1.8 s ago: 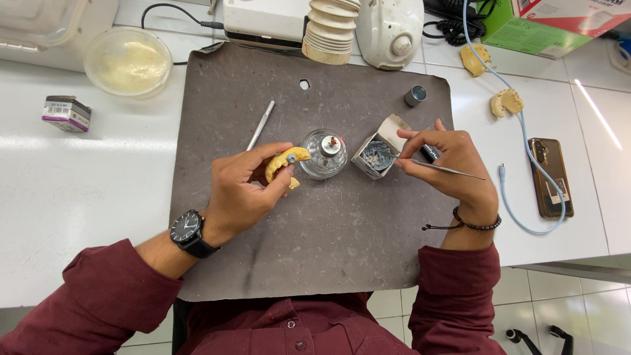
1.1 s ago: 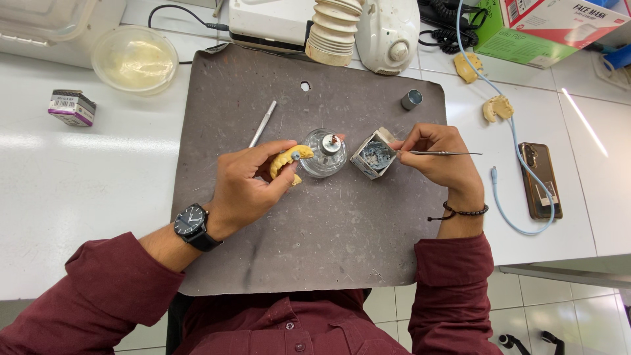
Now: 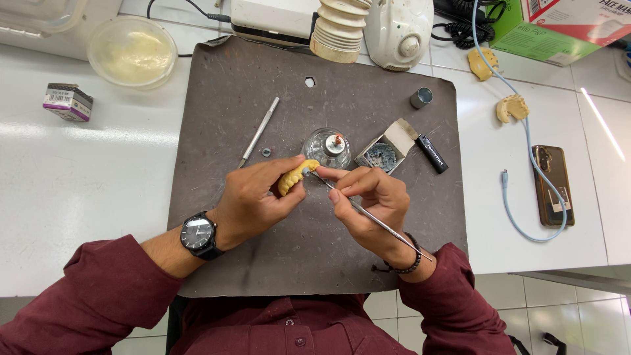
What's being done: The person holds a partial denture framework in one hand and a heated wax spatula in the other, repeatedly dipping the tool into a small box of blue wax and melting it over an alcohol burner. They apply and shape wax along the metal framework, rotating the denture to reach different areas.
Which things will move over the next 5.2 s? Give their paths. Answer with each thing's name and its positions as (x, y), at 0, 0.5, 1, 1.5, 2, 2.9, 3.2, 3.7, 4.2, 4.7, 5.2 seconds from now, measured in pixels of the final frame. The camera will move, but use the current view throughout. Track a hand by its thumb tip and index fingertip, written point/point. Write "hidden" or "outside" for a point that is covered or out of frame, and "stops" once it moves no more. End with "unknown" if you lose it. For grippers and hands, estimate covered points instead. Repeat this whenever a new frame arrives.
yellow dental arch model with blue wax: (297, 174) (299, 175) (299, 176) (300, 177) (300, 177) (288, 163) (288, 168) (287, 166) stops
metal wax spatula: (373, 218) (374, 226) (365, 235) (360, 237) (360, 237) (421, 184) (385, 184) (382, 185) (444, 171) (441, 160) (462, 163)
left hand: (301, 184)/(301, 156) (304, 186)/(304, 159) (305, 188)/(302, 159) (306, 190)/(304, 161) (306, 191)/(303, 161) (296, 172)/(297, 153) stops
right hand: (334, 192)/(345, 193) (335, 199)/(347, 202) (328, 204)/(341, 207) (325, 202)/(338, 207) (323, 202)/(337, 208) (384, 156)/(391, 153) (359, 163)/(364, 160) (354, 162)/(361, 160) (405, 164)/(414, 162) (408, 158)/(416, 161) (416, 155)/(427, 155)

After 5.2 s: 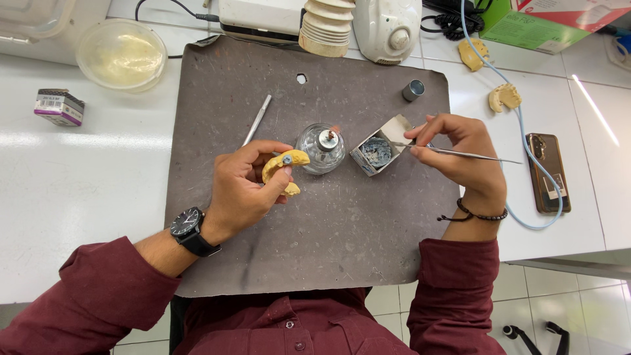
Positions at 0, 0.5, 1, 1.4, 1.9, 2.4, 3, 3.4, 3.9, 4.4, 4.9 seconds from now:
yellow dental arch model with blue wax: (282, 160) (291, 171) (292, 173) (292, 173) (291, 171) (289, 166) (286, 161) (285, 160) (286, 158) (286, 158) (294, 164)
metal wax spatula: (456, 153) (372, 210) (367, 212) (366, 213) (384, 203) (390, 178) (379, 176) (438, 149) (435, 144) (436, 139) (413, 172)
left hand: (289, 168)/(292, 150) (298, 180)/(294, 157) (298, 181)/(295, 157) (297, 182)/(294, 158) (297, 180)/(294, 155) (296, 174)/(299, 157) (291, 168)/(295, 152) (290, 167)/(294, 151) (291, 167)/(296, 150) (291, 166)/(295, 149) (299, 171)/(303, 158)
right hand: (411, 147)/(421, 147) (326, 186)/(342, 190) (324, 188)/(338, 194) (322, 188)/(336, 194) (341, 180)/(357, 183) (357, 158)/(362, 152) (349, 156)/(356, 151) (394, 133)/(400, 126) (397, 143)/(409, 144) (397, 140)/(407, 142) (373, 158)/(385, 157)

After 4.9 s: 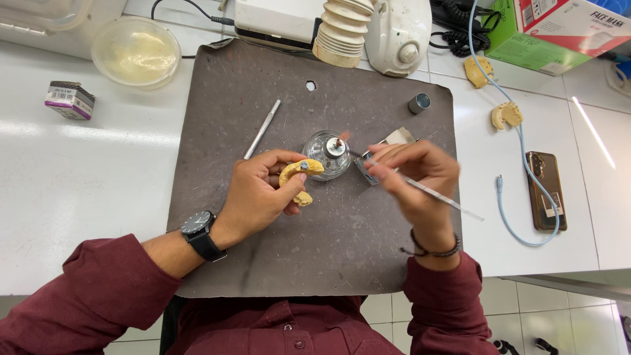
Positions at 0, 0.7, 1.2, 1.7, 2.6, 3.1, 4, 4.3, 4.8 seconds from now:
metal wax spatula: (416, 184) (367, 217) (366, 218) (366, 219) (410, 200) (393, 201) (382, 197) stops
left hand: (303, 177)/(307, 163) (305, 181)/(307, 167) (305, 183)/(307, 166) (304, 183)/(307, 165) (303, 180)/(307, 164) (296, 174)/(301, 161) (294, 169)/(301, 161) stops
right hand: (377, 168)/(389, 168) (330, 191)/(342, 194) (326, 191)/(339, 196) (327, 192)/(340, 197) (386, 174)/(404, 178) (367, 173)/(382, 178) (354, 173)/(370, 176) (353, 171)/(367, 173) (351, 172)/(364, 174)

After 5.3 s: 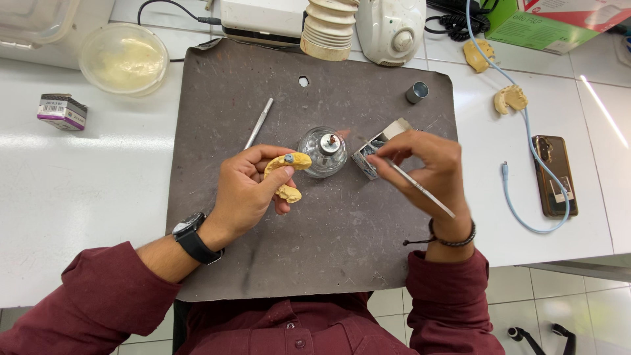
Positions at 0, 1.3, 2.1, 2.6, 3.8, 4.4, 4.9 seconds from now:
yellow dental arch model with blue wax: (286, 163) (290, 163) (295, 173) (295, 173) (293, 171) stops
metal wax spatula: (407, 177) (453, 151) (376, 207) (375, 207) (392, 190) (379, 188) (376, 189)
left hand: (290, 168)/(295, 156) (295, 170)/(299, 157) (302, 183)/(304, 167) (303, 183)/(306, 166) (297, 178)/(302, 166) stops
right hand: (371, 159)/(382, 156) (412, 139)/(426, 134) (336, 185)/(350, 190) (334, 186)/(349, 191) (363, 164)/(374, 164) (350, 161)/(362, 162) (348, 164)/(359, 165)

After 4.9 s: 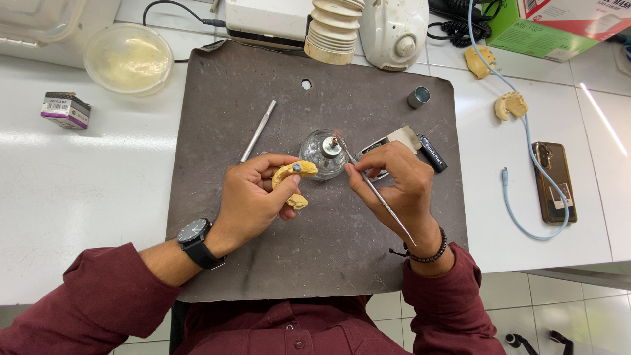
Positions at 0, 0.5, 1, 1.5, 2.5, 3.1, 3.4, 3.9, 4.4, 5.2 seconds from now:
yellow dental arch model with blue wax: (293, 171) (295, 175) (292, 173) (291, 169) (306, 191) (305, 190) (305, 190) (304, 189) (304, 189) (298, 171)
metal wax spatula: (377, 192) (378, 192) (434, 174) (440, 157) (382, 214) (387, 217) (386, 217) (384, 218) (386, 218) (453, 180)
left hand: (296, 177)/(301, 164) (298, 182)/(305, 169) (296, 179)/(304, 167) (295, 175)/(303, 164) (308, 194)/(315, 186) (311, 198)/(314, 185) (310, 198)/(315, 185) (310, 199)/(314, 185) (310, 198)/(313, 183) (300, 178)/(305, 164)
right hand: (349, 167)/(360, 168) (348, 165)/(360, 167) (394, 162)/(402, 157) (403, 156)/(410, 155) (338, 193)/(353, 199) (344, 194)/(359, 201) (345, 195)/(358, 200) (342, 194)/(356, 200) (345, 193)/(359, 197) (442, 137)/(453, 148)

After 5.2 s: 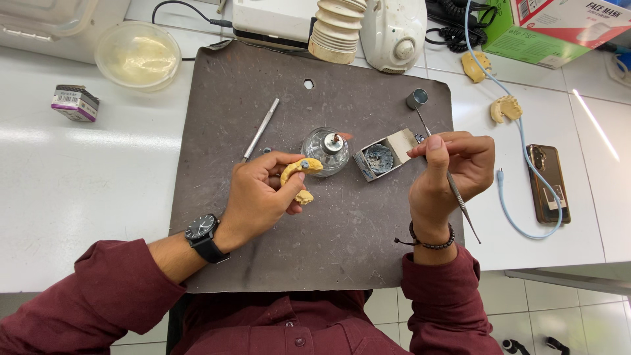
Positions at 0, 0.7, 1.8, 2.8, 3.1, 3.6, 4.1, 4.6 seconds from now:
yellow dental arch model with blue wax: (299, 168) (287, 150) (261, 108) (256, 104) (254, 95) (268, 112) (269, 119) (271, 99)
metal wax spatula: (450, 177) (428, 176) (423, 166) (399, 170) (399, 169) (398, 178) (406, 261) (411, 259)
left hand: (301, 175)/(306, 162) (293, 155)/(298, 142) (257, 119)/(255, 87) (241, 107)/(256, 93) (238, 100)/(250, 79) (257, 123)/(265, 99) (254, 117)/(268, 105) (260, 105)/(265, 85)
right hand: (439, 136)/(450, 146) (414, 138)/(426, 146) (401, 133)/(416, 134) (376, 138)/(390, 142) (375, 138)/(389, 141) (371, 153)/(386, 152) (391, 242)/(397, 240) (410, 233)/(408, 238)

